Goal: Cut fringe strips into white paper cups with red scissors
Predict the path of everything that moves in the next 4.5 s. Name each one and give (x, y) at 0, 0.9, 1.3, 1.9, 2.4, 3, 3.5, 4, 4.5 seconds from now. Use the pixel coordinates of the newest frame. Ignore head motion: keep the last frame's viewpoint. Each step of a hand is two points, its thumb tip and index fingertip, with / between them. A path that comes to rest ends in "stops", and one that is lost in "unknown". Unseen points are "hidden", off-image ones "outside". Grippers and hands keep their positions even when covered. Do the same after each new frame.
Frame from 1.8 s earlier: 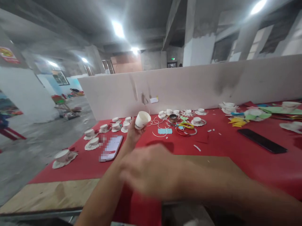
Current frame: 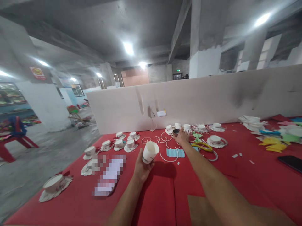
white paper cup: (150, 152) (155, 157) (154, 157) (165, 169) (168, 172) (169, 172) (167, 172) (164, 170) (165, 173)
small brown bowl: (176, 133) (179, 179) (170, 179) (184, 176) stops
left hand: (144, 149)/(150, 150) (149, 154)/(151, 154) (149, 153)/(147, 146) (170, 170)/(167, 154) (168, 165)/(162, 149) (172, 171)/(169, 159) (171, 169)/(165, 159) (168, 167)/(164, 157) (168, 169)/(166, 157)
right hand: (176, 134)/(180, 130) (172, 179)/(169, 170) (175, 186)/(169, 170) (179, 162)/(177, 157) (183, 155)/(183, 154) (184, 155)/(184, 155) (185, 155)/(185, 153) (203, 145)/(204, 142) (193, 148)/(194, 145)

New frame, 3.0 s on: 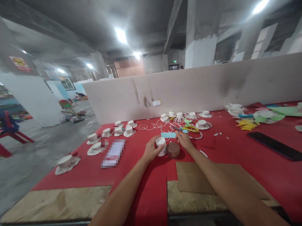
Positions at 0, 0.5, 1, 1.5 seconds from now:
right hand: (174, 135)/(174, 136) (175, 135)/(176, 134) (190, 127)/(192, 125) (183, 131)/(184, 128)

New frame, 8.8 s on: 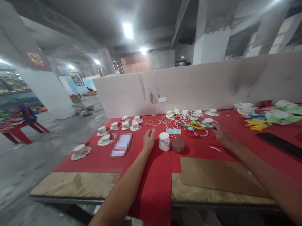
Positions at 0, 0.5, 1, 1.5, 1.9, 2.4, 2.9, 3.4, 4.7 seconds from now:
blue pencil: (209, 127) (195, 145) (194, 145) (195, 143) (192, 138) (194, 141) (196, 142) (195, 144) (193, 141)
left hand: (154, 130)/(156, 130) (166, 139)/(165, 133) stops
right hand: (209, 131)/(209, 128) (184, 143)/(184, 142) (182, 145)/(181, 143) (182, 143)/(182, 141) (181, 139)/(180, 137) (182, 142)/(181, 140) (182, 138)/(181, 135) (181, 139)/(181, 134) (180, 143)/(177, 142)

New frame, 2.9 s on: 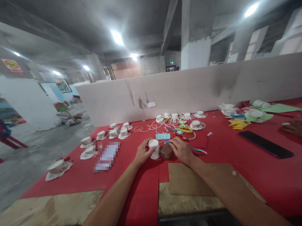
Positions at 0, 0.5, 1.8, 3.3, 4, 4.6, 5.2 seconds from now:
right hand: (170, 144)/(169, 141) (169, 145)/(169, 140) (167, 149)/(166, 149) (166, 151)/(166, 148) stops

